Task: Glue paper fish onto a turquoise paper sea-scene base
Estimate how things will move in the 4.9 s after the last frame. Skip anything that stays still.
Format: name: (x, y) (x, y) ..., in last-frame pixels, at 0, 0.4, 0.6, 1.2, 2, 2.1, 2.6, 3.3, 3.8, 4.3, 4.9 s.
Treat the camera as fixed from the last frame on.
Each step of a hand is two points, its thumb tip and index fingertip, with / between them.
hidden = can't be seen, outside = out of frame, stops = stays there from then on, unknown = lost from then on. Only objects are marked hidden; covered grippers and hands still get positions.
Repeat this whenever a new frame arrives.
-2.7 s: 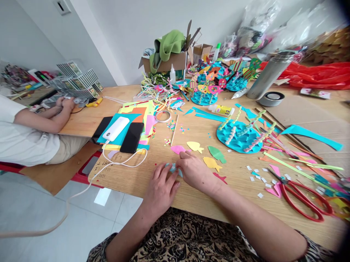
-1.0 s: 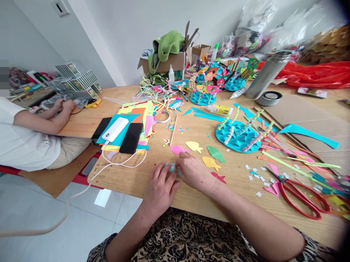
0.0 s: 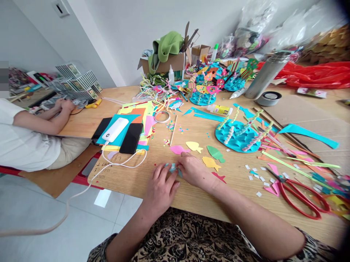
right hand: (181, 166)/(178, 169) (181, 165)/(177, 169) (182, 165)/(179, 170) (182, 166)/(179, 170) (180, 164)/(176, 167) (180, 164)/(176, 167) (178, 160)/(171, 163) (174, 168)/(176, 172) (173, 166)/(174, 168) (220, 157)/(216, 161) (275, 177)/(268, 178)

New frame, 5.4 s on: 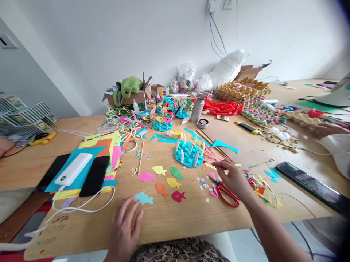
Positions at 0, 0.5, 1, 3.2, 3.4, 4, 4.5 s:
round turquoise sea-scene base with paper stalks: (189, 154) (189, 154) (189, 155) (171, 155) stops
left hand: (140, 213)/(141, 202) (168, 148)/(168, 149) (169, 147)/(171, 149) (138, 175)/(137, 171) (139, 174)/(138, 171) (134, 177)/(133, 173) (131, 183)/(131, 178)
right hand: (217, 167)/(212, 166) (208, 151)/(207, 148) (205, 152)/(204, 149) (204, 128)/(204, 131) (205, 130)/(204, 132) (212, 124)/(210, 123) (211, 133)/(209, 133)

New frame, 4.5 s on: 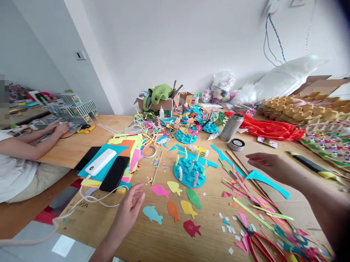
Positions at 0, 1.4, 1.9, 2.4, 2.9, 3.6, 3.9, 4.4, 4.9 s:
left hand: (143, 193)/(144, 186) (149, 161)/(148, 158) (151, 158)/(152, 154) (152, 156)/(155, 153) stops

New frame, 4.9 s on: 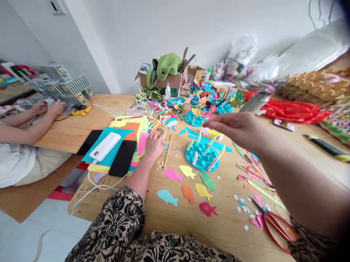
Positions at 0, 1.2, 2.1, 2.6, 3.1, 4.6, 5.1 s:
light blue paper fish: (167, 197) (167, 198) (168, 200) (195, 183) (207, 177) (228, 149) (224, 149)
left hand: (162, 143)/(164, 135) (158, 200)/(162, 198) (158, 194)/(161, 186) (186, 175)/(183, 169) (203, 174)/(199, 164) unknown

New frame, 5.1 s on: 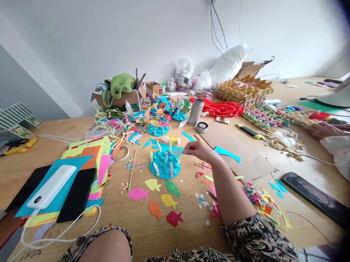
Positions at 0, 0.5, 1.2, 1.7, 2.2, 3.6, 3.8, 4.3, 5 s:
light blue paper fish: (178, 152) (170, 152) (168, 151) (169, 147) (167, 151) (175, 147) stops
right hand: (182, 152)/(186, 153) (176, 153)/(178, 154) (172, 153)/(173, 154) (177, 146)/(176, 148) (172, 153)/(174, 154) (177, 142)/(175, 145) stops

